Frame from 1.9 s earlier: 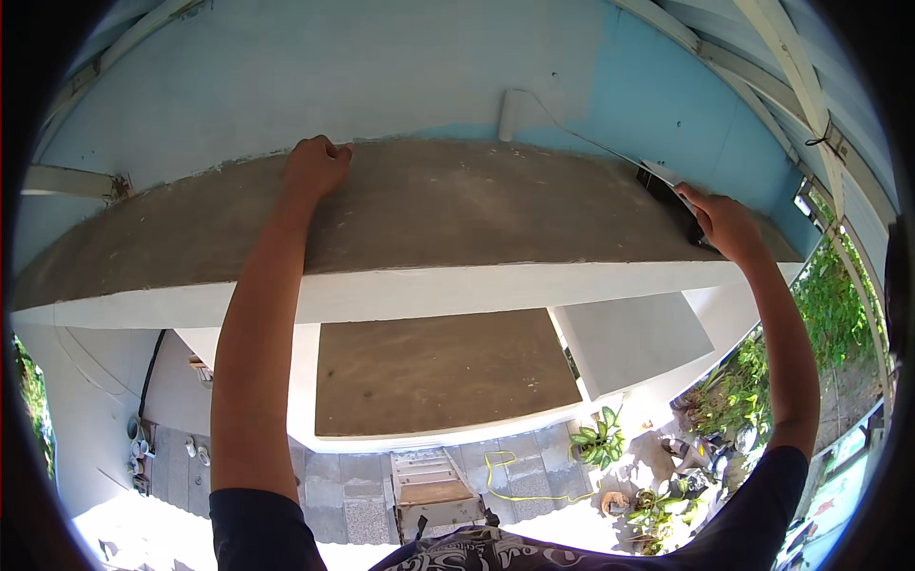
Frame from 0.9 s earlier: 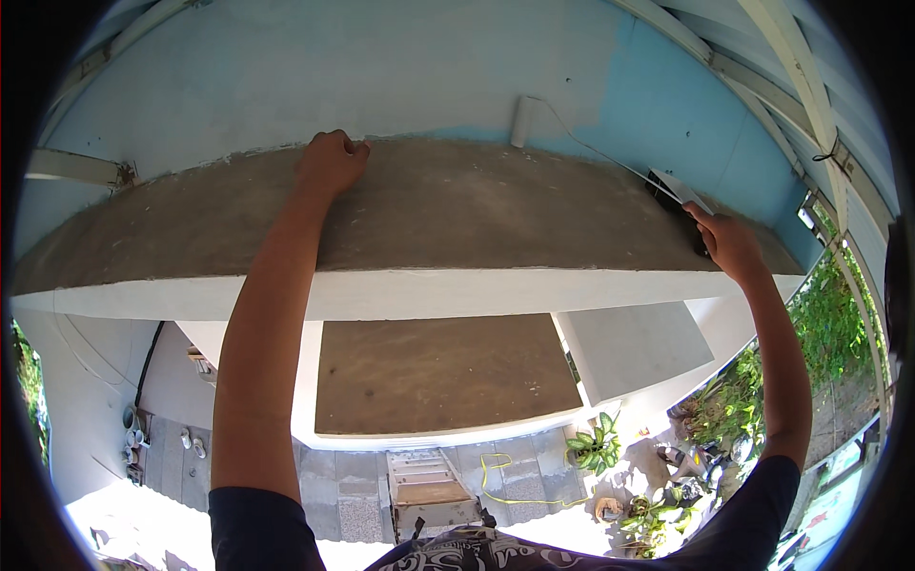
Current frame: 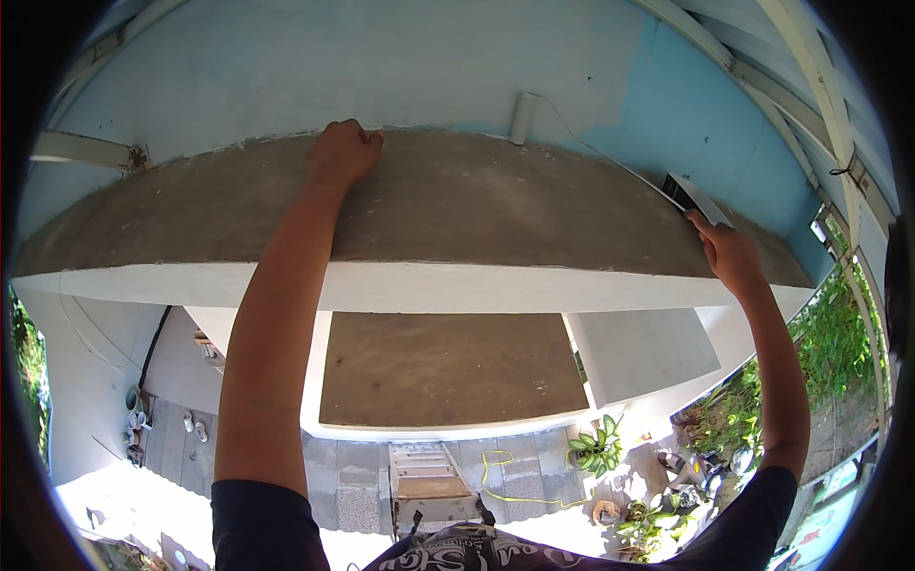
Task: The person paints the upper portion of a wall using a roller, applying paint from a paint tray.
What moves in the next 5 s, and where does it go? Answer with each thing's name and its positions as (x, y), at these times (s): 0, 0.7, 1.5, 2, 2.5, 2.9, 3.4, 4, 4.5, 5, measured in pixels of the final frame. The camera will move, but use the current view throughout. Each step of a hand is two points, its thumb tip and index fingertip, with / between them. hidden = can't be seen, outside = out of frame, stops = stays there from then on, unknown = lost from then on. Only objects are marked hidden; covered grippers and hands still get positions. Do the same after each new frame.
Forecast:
long-handled paint roller: (609, 158) (566, 144) (532, 134) (588, 155) (592, 153) (583, 153) (548, 147) (590, 156) (638, 174) (558, 135)
right hand: (704, 237)/(689, 212) (670, 218)/(650, 192) (638, 212)/(621, 186) (686, 233)/(670, 208) (688, 229)/(671, 207) (679, 232)/(664, 207) (654, 224)/(635, 201) (690, 236)/(674, 209) (715, 254)/(704, 230) (655, 222)/(643, 195)

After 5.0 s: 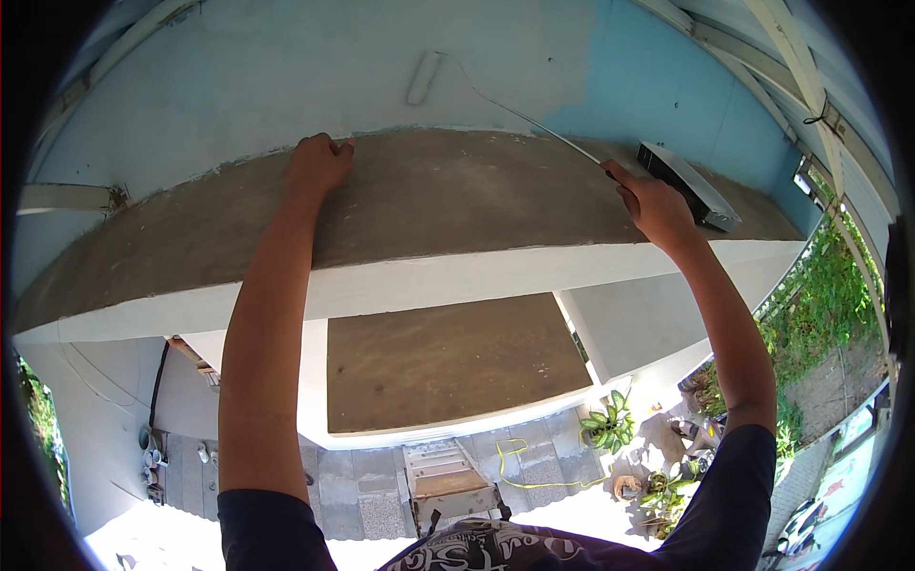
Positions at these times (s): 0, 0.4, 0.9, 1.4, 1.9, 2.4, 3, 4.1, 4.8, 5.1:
long-handled paint roller: (523, 118) (610, 146) (540, 129) (593, 139) (601, 141) (604, 144) (450, 94) (440, 108) (413, 84) (324, 22)
left hand: (349, 143)/(331, 151) (352, 140)/(335, 150) (348, 141)/(330, 151) (353, 140)/(334, 149) (356, 139)/(337, 149) (357, 138)/(339, 148) (338, 145)/(323, 151) (325, 142)/(314, 151) stops
right hand: (631, 191)/(616, 166) (700, 220)/(686, 195) (649, 184)/(631, 164) (683, 209)/(670, 184) (695, 209)/(680, 185) (694, 215)/(681, 192) (560, 156)/(540, 131) (555, 152)/(532, 129) (504, 165)/(489, 125) (403, 79)/(398, 46)

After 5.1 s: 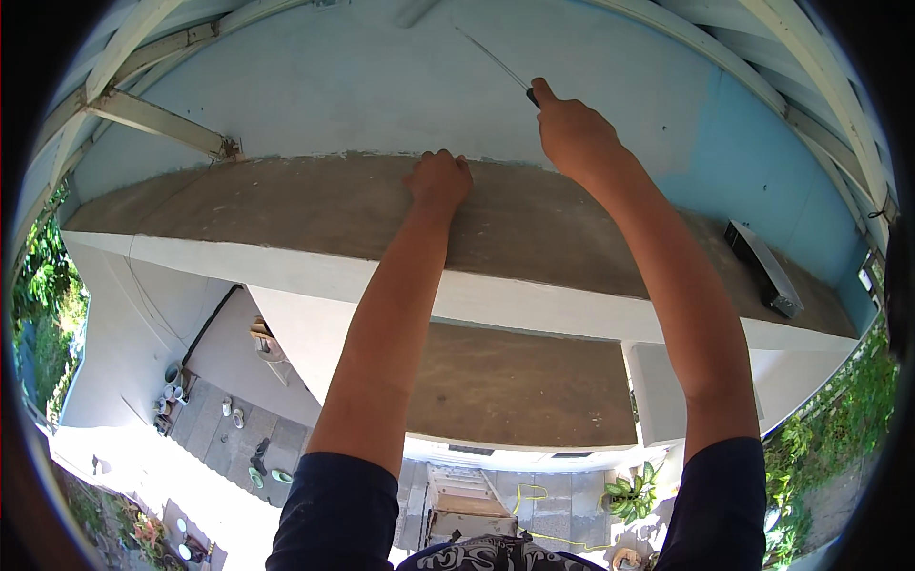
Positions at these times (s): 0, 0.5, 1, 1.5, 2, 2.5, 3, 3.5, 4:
long-handled paint roller: (486, 53) (596, 161) (475, 76) (638, 212) (678, 253) (670, 239) (671, 240) (592, 194) (561, 183)
left hand: (457, 160)/(442, 165) (472, 163)/(458, 166) (459, 165)/(446, 168) (459, 166)/(445, 167) (470, 155)/(456, 162) (604, 200)/(572, 215) (669, 301)/(647, 340) (564, 257)/(552, 284) (529, 231)/(516, 233)
right hand: (549, 125)/(546, 93) (665, 252)/(661, 213) (546, 145)/(539, 110) (682, 317)/(681, 295) (656, 382)/(669, 352) (673, 348)/(678, 337) (645, 354)/(671, 324) (696, 292)/(709, 273) (694, 268)/(699, 264)

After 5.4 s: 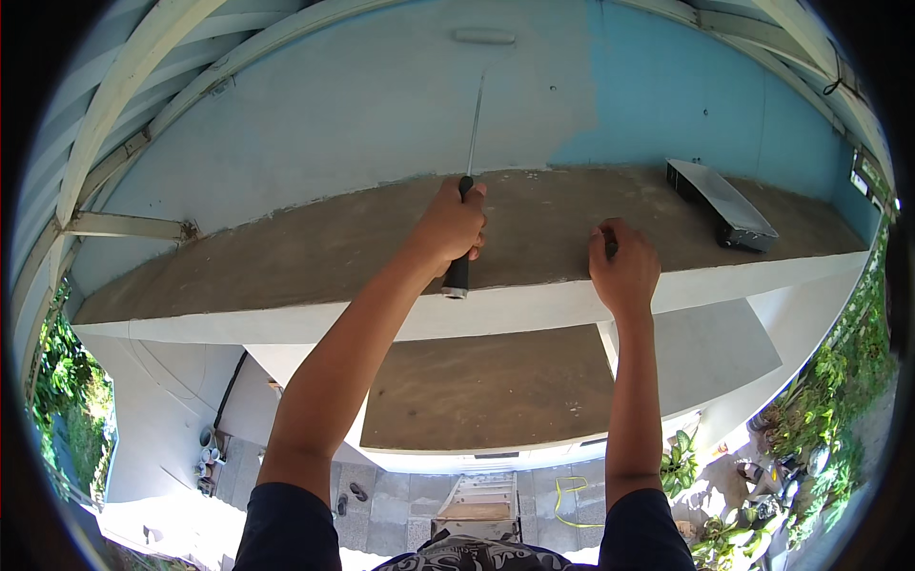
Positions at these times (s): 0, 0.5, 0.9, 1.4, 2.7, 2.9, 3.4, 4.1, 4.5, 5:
long-handled paint roller: (473, 140) (502, 181) (515, 198) (509, 191) (535, 113) (548, 195) (520, 144) (523, 139) (529, 166) (530, 179)
left hand: (480, 187)/(472, 199) (530, 224)/(522, 232) (546, 227)/(544, 257) (546, 227)/(528, 248) (468, 175)/(468, 174) (466, 176)/(464, 176) (464, 180)/(462, 181) (459, 183)/(456, 183) (461, 184)/(459, 186) (480, 185)/(481, 184)
right hand: (596, 231)/(601, 235) (578, 261)/(597, 226) (517, 321)/(528, 318) (516, 312)/(522, 314) (595, 217)/(595, 178) (600, 298)/(601, 255) (571, 250)/(577, 210) (567, 241)/(571, 204) (573, 271)/(576, 231) (568, 284)/(576, 245)

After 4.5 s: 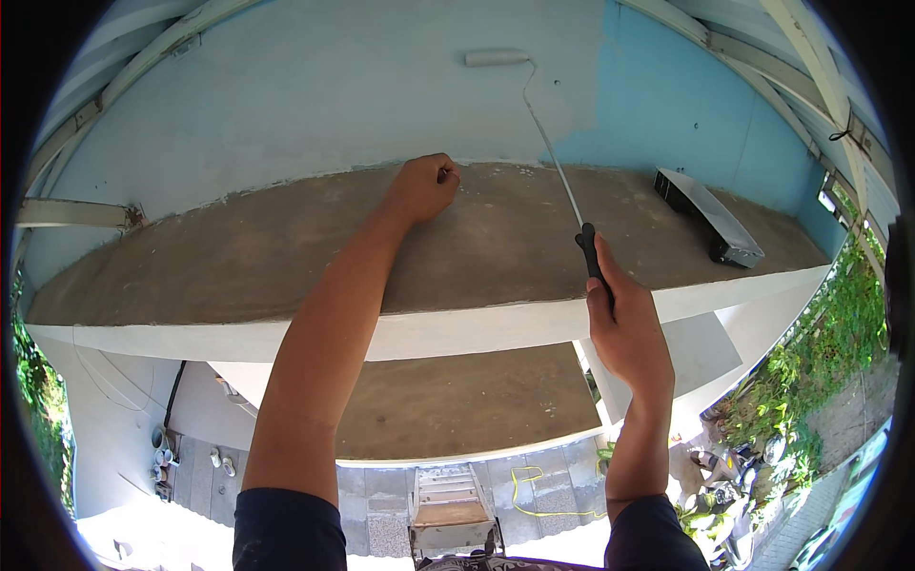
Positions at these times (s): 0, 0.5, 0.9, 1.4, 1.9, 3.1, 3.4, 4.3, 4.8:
long-handled paint roller: (556, 164) (552, 177) (556, 205) (571, 136) (565, 166) (553, 113) (557, 112) (558, 114) (570, 192)
left hand: (456, 173)/(451, 175) (477, 176)/(476, 175) (486, 177)/(484, 174) (477, 175)/(476, 174) (470, 173)/(465, 174) (457, 174)/(456, 175) stops
right hand: (598, 283)/(599, 239) (590, 295)/(595, 253) (596, 319)/(600, 277) (625, 246)/(625, 203) (608, 280)/(608, 236) (598, 235)/(599, 192) (606, 234)/(606, 191) (604, 237)/(605, 191) (619, 307)/(619, 260)

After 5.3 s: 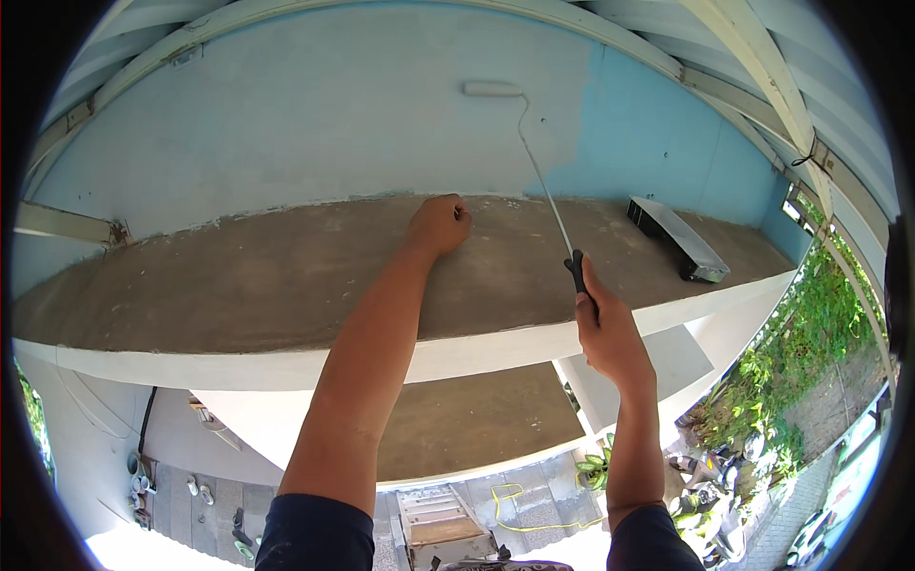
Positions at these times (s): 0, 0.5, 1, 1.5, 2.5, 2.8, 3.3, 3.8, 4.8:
long-handled paint roller: (546, 191) (547, 148) (542, 157) (576, 247) (586, 158) (580, 228) (584, 222) (555, 157) (530, 221)
left hand: (465, 213)/(460, 213) (478, 217)/(476, 216) (489, 218)/(484, 214) (471, 216)/(467, 213) (458, 213)/(453, 212) (465, 213)/(460, 211) stops
right hand: (584, 299)/(586, 261) (584, 256)/(587, 218) (588, 263)/(588, 226) (621, 344)/(620, 312) (640, 247)/(636, 216) (621, 315)/(621, 285) (628, 310)/(624, 276) (600, 251)/(598, 212) (568, 321)/(568, 284)

